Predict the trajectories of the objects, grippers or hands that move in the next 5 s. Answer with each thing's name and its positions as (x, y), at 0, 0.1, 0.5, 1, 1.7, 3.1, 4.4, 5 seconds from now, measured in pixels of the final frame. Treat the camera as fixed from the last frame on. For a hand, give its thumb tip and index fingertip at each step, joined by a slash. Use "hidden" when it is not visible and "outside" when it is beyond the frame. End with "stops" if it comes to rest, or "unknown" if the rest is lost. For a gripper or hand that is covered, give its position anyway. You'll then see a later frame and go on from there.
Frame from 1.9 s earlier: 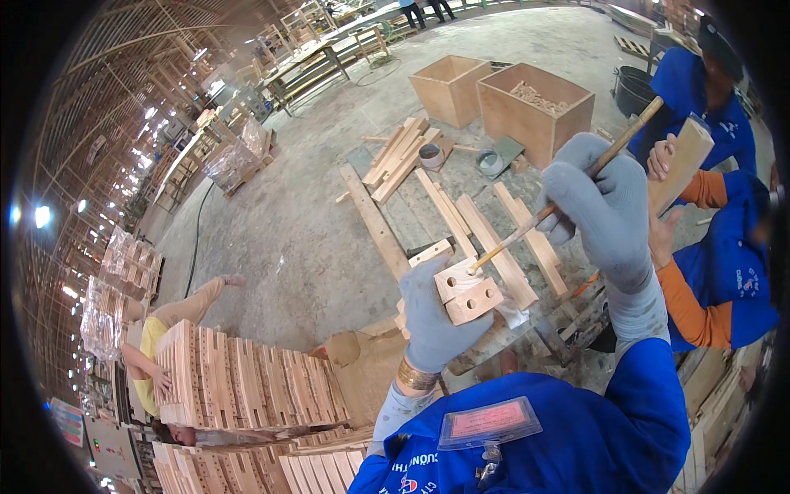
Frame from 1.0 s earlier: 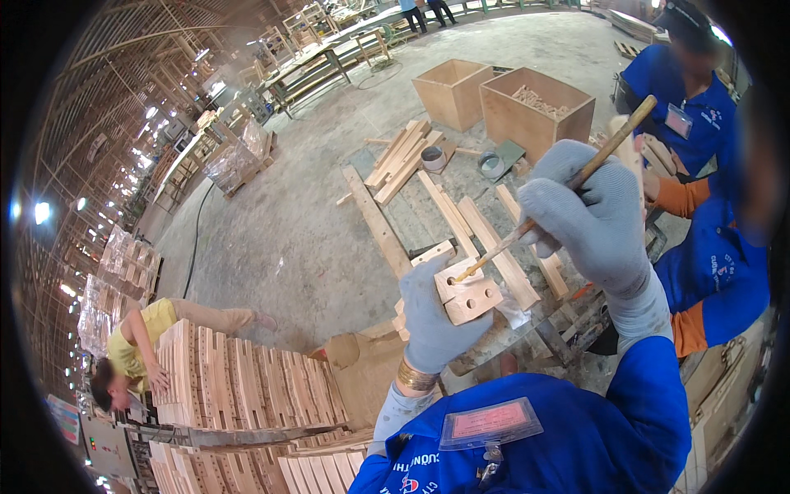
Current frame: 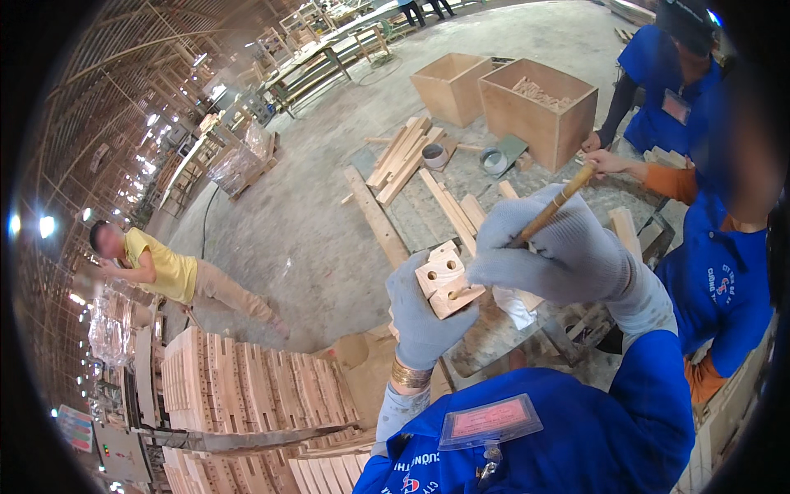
long thin glue stick: (521, 237) (513, 228) (521, 117) (521, 132) (522, 154) (518, 237) hidden hidden
pair of drilled wooden legs: (448, 280) (442, 277) (422, 279) (417, 282) (424, 275) (353, 345) (423, 383) (435, 372)
left hand: (473, 299)/(427, 258) (468, 295)/(423, 256) (446, 288)/(399, 257) (459, 291)/(398, 254) (448, 285)/(400, 252) (359, 348)/(321, 319) (384, 388)/(391, 374) (396, 377)/(399, 366)
right hand: (481, 275)/(488, 264) (478, 258)/(484, 251) (514, 112)/(518, 125) (489, 161)/(491, 161) (534, 130)/(526, 144) (516, 331)/(506, 297) (517, 159)/(515, 156) (505, 161)/(502, 161)

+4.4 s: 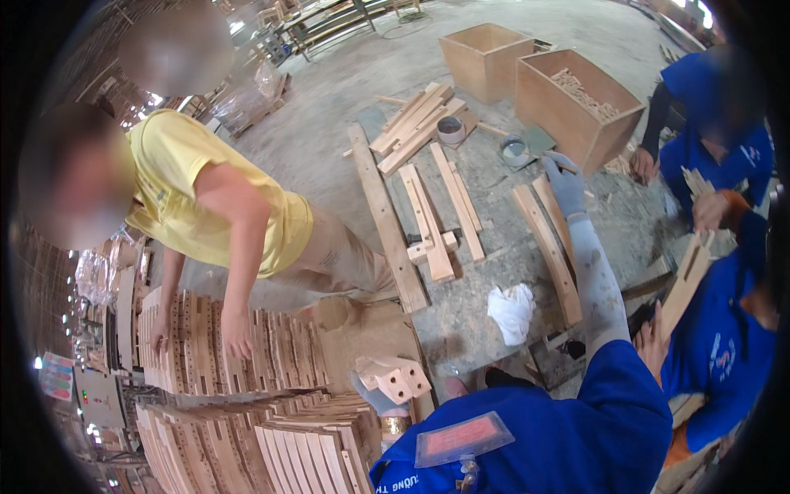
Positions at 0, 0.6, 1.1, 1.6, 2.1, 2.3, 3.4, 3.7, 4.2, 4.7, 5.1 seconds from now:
long thin glue stick: hidden hidden hidden (554, 315) (565, 416) (563, 432) (605, 445) (600, 455) (628, 440) (611, 438) (632, 406)
pair of drilled wooden legs: (395, 378) (409, 371) (420, 367) (414, 340) (422, 352) (427, 357) (445, 336) (446, 327) (443, 319) (440, 326) (432, 320)
left hand: (355, 377)/(364, 363) (368, 371)/(373, 357) (378, 364)/(383, 349) (356, 335)/(370, 316) (356, 341)/(375, 311) (357, 348)/(374, 313) (372, 319)/(402, 291) (370, 309)/(404, 280) (366, 303)/(392, 264) (357, 310)/(390, 279) (349, 307)/(383, 278)
right hand: (546, 161)/(544, 156) (528, 155)/(526, 153) (544, 158)/(543, 151) (584, 289)/(582, 297) (561, 415)/(561, 415) (551, 431)/(551, 432) (589, 444)/(591, 441) (576, 459)/(588, 450) (611, 445)/(616, 437) (591, 441)/(601, 434) (641, 404)/(632, 404)

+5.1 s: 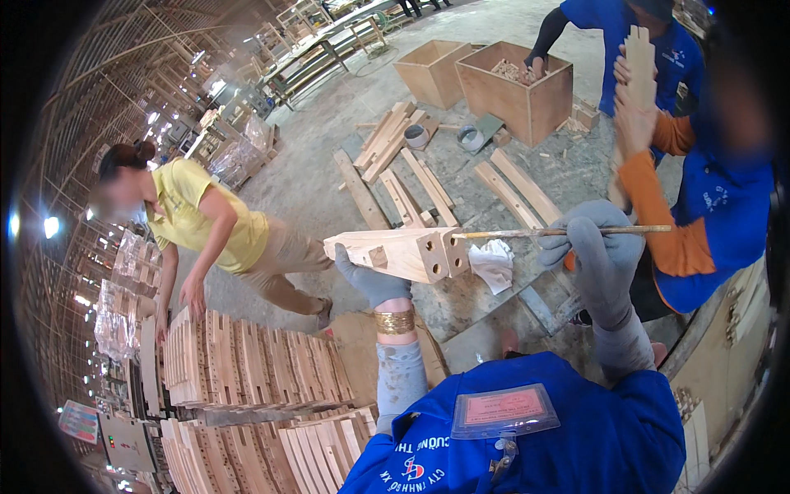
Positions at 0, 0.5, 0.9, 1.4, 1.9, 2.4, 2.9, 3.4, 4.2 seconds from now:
long thin glue stick: (562, 231) (545, 239) (536, 248) (521, 245) hidden hidden hidden (476, 209) (470, 306)
pair of drilled wooden legs: (404, 252) (400, 256) (392, 256) (383, 250) (368, 259) (361, 270) (367, 269) (369, 292) (355, 326)
left hand: (336, 246)/(360, 224) (333, 251)/(353, 232) (328, 253)/(348, 231) (320, 252)/(338, 232) (319, 267)/(331, 252) (320, 283)/(328, 273) (320, 280)/(332, 264) (320, 301)/(334, 284) (305, 333)/(318, 311)
right hand: (568, 226)/(562, 231) (522, 248)/(521, 236) (519, 263)/(515, 249) (507, 254)/(503, 238) (464, 135)/(464, 132) (471, 141)/(475, 138) (490, 133)/(485, 133) (488, 189)/(480, 198) (460, 303)/(461, 306)

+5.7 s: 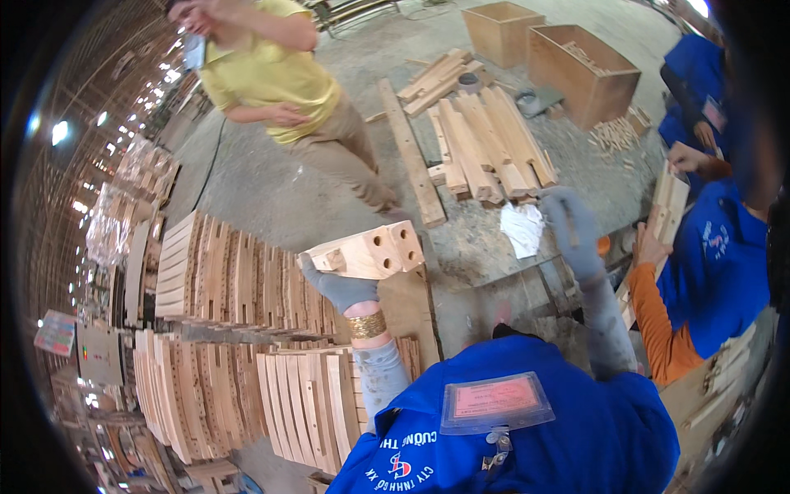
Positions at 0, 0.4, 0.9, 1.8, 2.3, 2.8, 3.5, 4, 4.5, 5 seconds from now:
long thin glue stick: (568, 220) (549, 234) (565, 249) (615, 198) (559, 172) (583, 146) (649, 41) (541, 139) (500, 167) hidden
pair of drilled wooden legs: (369, 252) (405, 215) (472, 182) (584, 143) (594, 136) stops
white rag: (522, 228) (525, 234) (512, 214) (509, 234) (508, 242) stops
drilled wooden leg: hidden hidden hidden hidden (515, 129) (518, 144) (468, 48) (401, 180) (441, 183) (414, 181)
drilled wooden leg: hidden hidden hidden (523, 131) (523, 131) (542, 114) (601, 92) (494, 184) (466, 178) (439, 183)
left hand: (303, 258)/(323, 232) (337, 213)/(367, 194) (401, 158)/(425, 151) (585, 144)/(560, 137) (527, 181)/(537, 176) (536, 199)/(541, 196) (442, 16)/(429, 8) (398, 139)/(369, 131) (454, 204)/(432, 145) (464, 191)/(439, 158)
right hand: (549, 207)/(547, 196) (535, 243)/(539, 233) (539, 220)/(545, 208) (584, 228)/(594, 212) (546, 180)/(555, 166) (571, 133)/(577, 121) (606, 27)/(602, 9) (494, 136)/(491, 105) (461, 181)/(467, 140) (501, 135)/(492, 108)

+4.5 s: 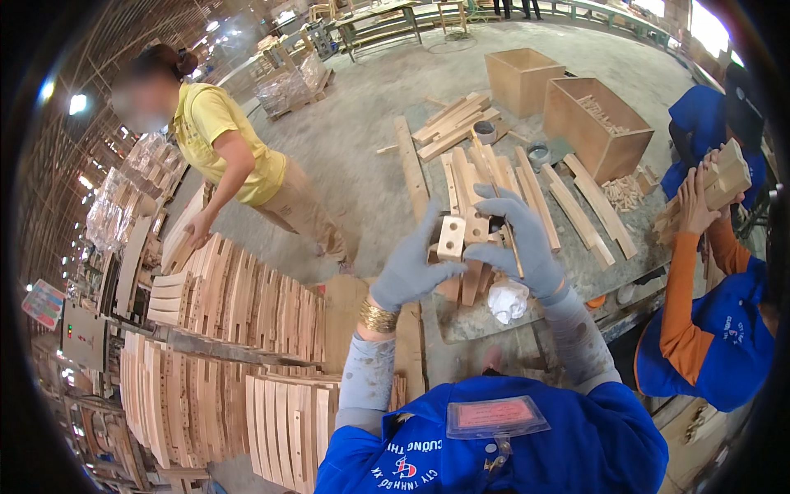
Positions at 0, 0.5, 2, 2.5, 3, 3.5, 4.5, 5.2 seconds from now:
long thin glue stick: (511, 241) hidden (562, 147) (607, 245) (622, 251) (641, 249) (622, 277) (628, 282)
drilled wooden leg: (451, 243) (425, 242) (450, 266) (496, 295) (505, 304) (505, 302) stops
drilled wooden leg: (475, 241) (448, 242) (468, 270) (518, 289) (526, 298) (525, 295) stops
left hand: (462, 270)/(446, 207) (473, 259)/(452, 222) (488, 279)/(471, 244) (522, 309)/(509, 266) (530, 320)/(519, 277) (533, 317)/(519, 274) stops
right hand: (472, 252)/(483, 212) (515, 207)/(510, 178) (580, 158)/(575, 154) (627, 221)/(620, 224) (587, 261)/(587, 243) (629, 232)/(625, 238) (587, 280)/(601, 280) (594, 282)/(601, 283)

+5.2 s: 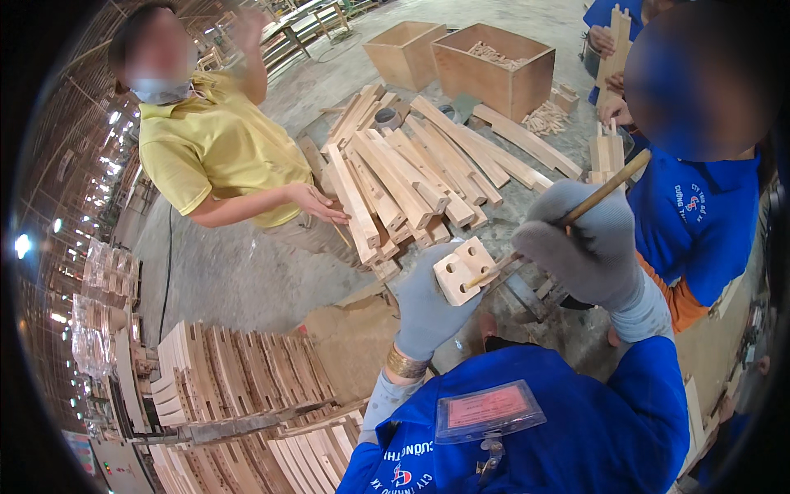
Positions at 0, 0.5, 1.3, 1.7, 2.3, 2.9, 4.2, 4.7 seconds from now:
long thin glue stick: (562, 222) (539, 238) (552, 85) (483, 67) (485, 82) (486, 104) (564, 231) (544, 267)
drilled wooden leg: (456, 279) (454, 275) (409, 272) (390, 298) (394, 295) (410, 269) (457, 289) (458, 287)
drilled wooden leg: (478, 262) (473, 253) (432, 257) (415, 284) (420, 284) (433, 251) (481, 273) (481, 272)
left hand: (488, 285)/(456, 248) (486, 280)/(460, 242) (451, 279)/(411, 244) (433, 299)/(406, 262) (437, 292)/(409, 261) (445, 272)/(410, 236) (481, 294)/(461, 259) (485, 292)/(459, 259)
right hand: (517, 240)/(529, 236) (490, 278)/(505, 263) (540, 85)/(538, 82) (493, 71)/(496, 75) (450, 122)/(450, 121) (508, 97)/(499, 101) (550, 221)/(542, 228) (509, 283)/(513, 275)

